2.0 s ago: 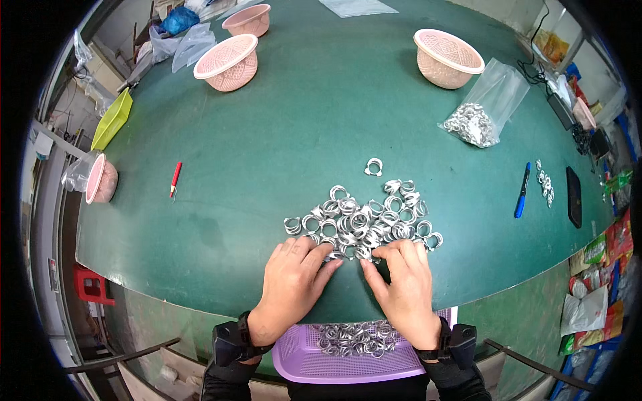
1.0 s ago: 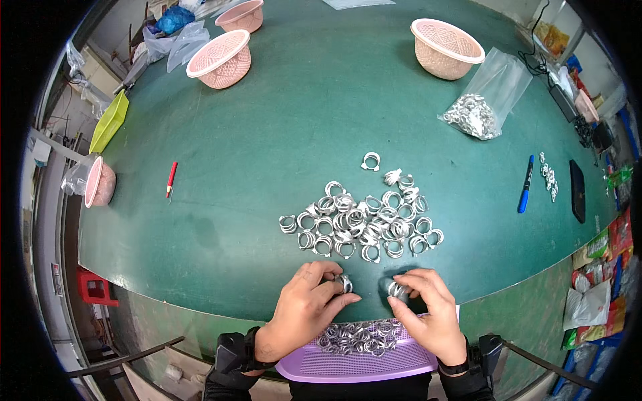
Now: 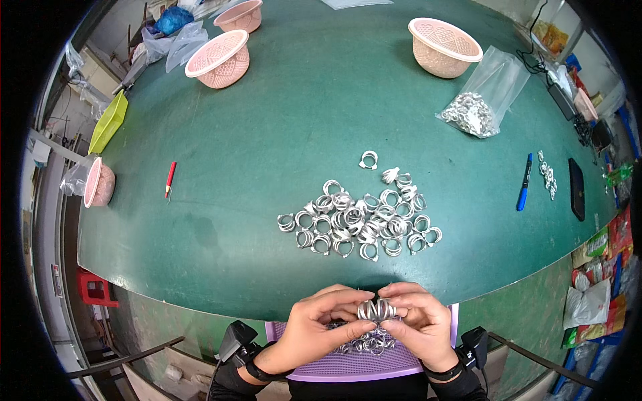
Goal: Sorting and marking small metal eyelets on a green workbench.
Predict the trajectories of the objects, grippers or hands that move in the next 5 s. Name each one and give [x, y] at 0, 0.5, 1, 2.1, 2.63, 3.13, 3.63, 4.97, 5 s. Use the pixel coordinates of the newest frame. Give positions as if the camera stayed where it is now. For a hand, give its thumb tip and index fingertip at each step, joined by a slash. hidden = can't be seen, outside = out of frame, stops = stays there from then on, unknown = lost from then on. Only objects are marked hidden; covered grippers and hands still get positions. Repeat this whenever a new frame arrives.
silver metal eyelet: [343, 247] [343, 247] [349, 284] [366, 322] hidden hidden hidden hidden hidden
silver metal eyelet: [369, 251] [369, 251] [375, 286] [383, 317] hidden hidden hidden hidden hidden
silver metal eyelet: [321, 244] [321, 244] [321, 244] [321, 244] [327, 245] [347, 275] [343, 284] [369, 306] [369, 306]
silver metal eyelet: [391, 246] [391, 246] [391, 246] [391, 246] [391, 249] [363, 295] [389, 286] [385, 306] [385, 306]
left hand: [370, 325]/[370, 291] [346, 341]/[369, 313] [341, 297]/[346, 285] [359, 328]/[373, 299] [329, 266]/[323, 254] [345, 287]/[337, 267] [347, 297]/[344, 272] [363, 326]/[362, 288] [363, 326]/[362, 288]
right hand: [383, 328]/[390, 298] [394, 331]/[392, 307] [385, 296]/[386, 283] [379, 332]/[380, 309] [404, 264]/[403, 250] [380, 297]/[382, 271] [391, 292]/[390, 265] [374, 323]/[387, 297] [374, 323]/[387, 297]

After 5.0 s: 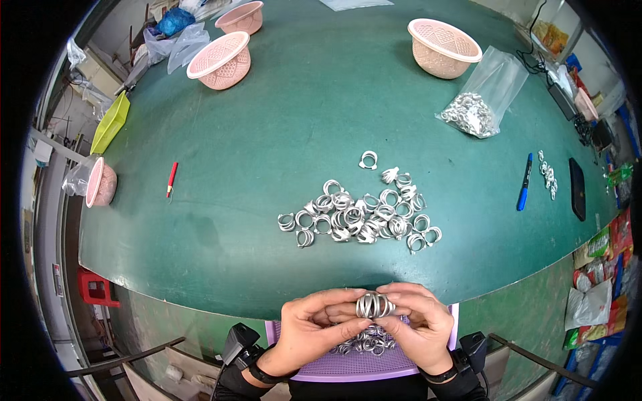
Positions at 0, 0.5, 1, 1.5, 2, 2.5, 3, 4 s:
silver metal eyelet: [305, 238] [305, 238] [304, 238] [349, 289] [363, 310] [364, 319] hidden hidden
silver metal eyelet: [416, 243] [416, 243] [415, 243] [380, 289] [380, 309] [383, 316] hidden hidden
silver metal eyelet: [432, 236] [432, 236] [432, 236] [432, 236] [432, 236] [432, 236] [428, 236] [391, 288]
silver metal eyelet: hidden hidden [367, 235] [367, 235] [367, 235] [367, 235] [368, 237] [357, 289]
left hand: [361, 326]/[361, 288] [367, 340]/[358, 287] [305, 262]/[292, 250] [349, 302]/[342, 272] [364, 328]/[363, 292] [362, 345]/[364, 312] [358, 251]/[365, 230] [357, 301]/[354, 287]
right hand: [373, 323]/[385, 297] [382, 334]/[394, 303] [417, 261]/[426, 256] [384, 303]/[389, 285] [377, 324]/[380, 297] [386, 341]/[392, 310] [428, 252]/[437, 231] [389, 302]/[398, 277]

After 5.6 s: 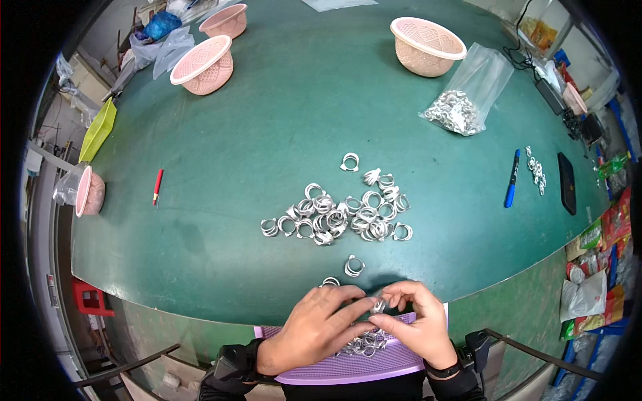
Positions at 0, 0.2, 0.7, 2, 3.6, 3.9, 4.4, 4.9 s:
blue and black marker pen: [513, 178] [513, 178] [512, 175] [494, 334] [433, 316] [433, 316] [422, 317] [484, 333]
blue marker cap: [509, 198] [509, 198] [510, 202] [340, 359] [355, 314] [354, 314] [359, 323] [362, 318]
silver metal eyelet: [378, 305] [372, 310] [367, 300] [368, 296] [371, 296] [371, 295] [399, 293] [477, 227]
left hand: [360, 323]/[363, 293] [371, 325]/[372, 298] [370, 314]/[366, 293] [354, 368]/[354, 338] [367, 310]/[365, 290] [367, 311]/[365, 290] [373, 323]/[371, 298] [373, 328]/[381, 302]
right hand: [372, 316]/[385, 289] [380, 316]/[392, 294] [510, 183]/[519, 191] [506, 328]/[475, 336] [388, 307]/[402, 305] [387, 309]/[402, 305] [389, 308]/[402, 284] [454, 313]/[448, 294]

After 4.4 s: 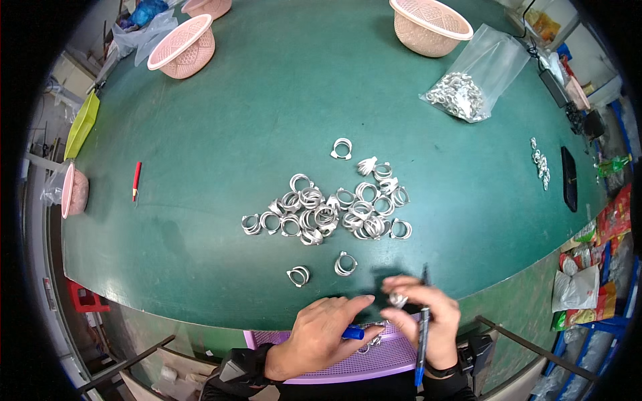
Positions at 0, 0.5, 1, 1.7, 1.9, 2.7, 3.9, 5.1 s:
blue and black marker pen: [422, 329] [486, 345] [444, 337] [439, 335] [443, 325] [507, 226] stops
blue marker cap: [353, 333] [356, 324] [364, 341] [392, 355] [418, 341] [515, 259] stops
silver metal eyelet: [397, 299] [484, 227] stops
silver metal eyelet: [298, 276] [298, 276] [298, 276] [298, 276] [298, 276] [316, 287] [347, 330] [347, 328]
silver metal eyelet: [345, 264] [345, 264] [345, 264] [345, 264] [345, 264] [348, 265] [363, 329] [363, 326]
left hand: [368, 327]/[366, 301] [368, 333]/[377, 306] [377, 349]/[388, 316] [389, 355]/[383, 346] [396, 351]/[395, 337] [317, 297]/[312, 276] [346, 343]/[341, 310] [348, 337]/[351, 311]
right hand: [386, 312]/[400, 287] [457, 324]/[450, 301] [393, 337]/[390, 333] [411, 332]/[366, 331] [414, 319]/[371, 318] [357, 283]/[362, 270] [355, 341]/[358, 312] [372, 323]/[366, 306]

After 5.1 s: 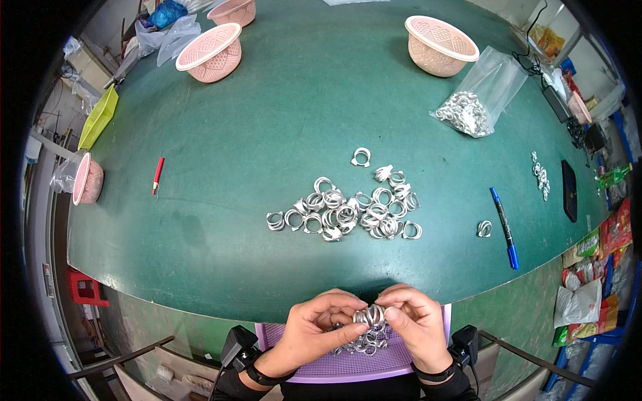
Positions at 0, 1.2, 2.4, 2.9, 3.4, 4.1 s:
silver metal eyelet: [361, 318] [350, 296] hidden hidden hidden [349, 297]
silver metal eyelet: [376, 315] [436, 247] [424, 274] [417, 281] [409, 285] hidden
silver metal eyelet: [411, 231] [412, 232] [414, 263] [413, 267] [411, 270] hidden
left hand: [360, 329]/[364, 303] [352, 307]/[349, 284] unknown
right hand: [383, 315]/[378, 299] [416, 236]/[413, 232] [429, 258]/[398, 238] [428, 264]/[397, 239] [415, 282]/[398, 241] [484, 208]/[474, 202]

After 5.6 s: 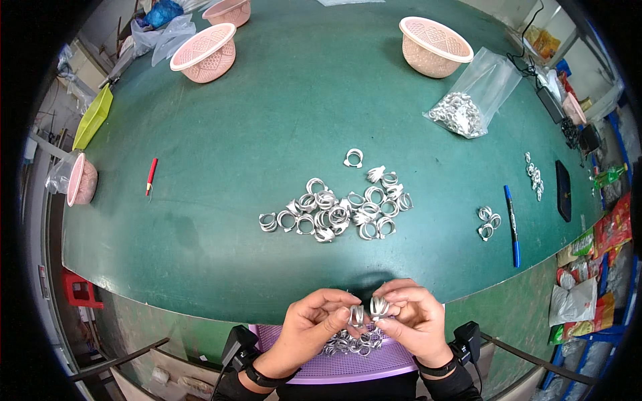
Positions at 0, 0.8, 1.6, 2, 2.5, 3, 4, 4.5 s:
silver metal eyelet: [324, 235] [324, 235] [324, 235] [331, 278] [333, 292] [361, 316] [357, 317] hidden
silver metal eyelet: [386, 227] [386, 227] [386, 227] [374, 274] [374, 288] [377, 310] [373, 322] hidden
left hand: [346, 317]/[356, 299] [354, 325]/[356, 300] [323, 264]/[319, 239] [320, 290]/[323, 275] [344, 302]/[330, 274] [361, 337]/[360, 301] [356, 335]/[348, 288] [310, 265]/[305, 249]
right hand: [375, 328]/[384, 294] [376, 330]/[380, 308] [389, 253]/[394, 234] [383, 287]/[381, 265] [370, 302]/[376, 274] [372, 332]/[383, 294] [373, 339]/[384, 311] [381, 260]/[388, 244]

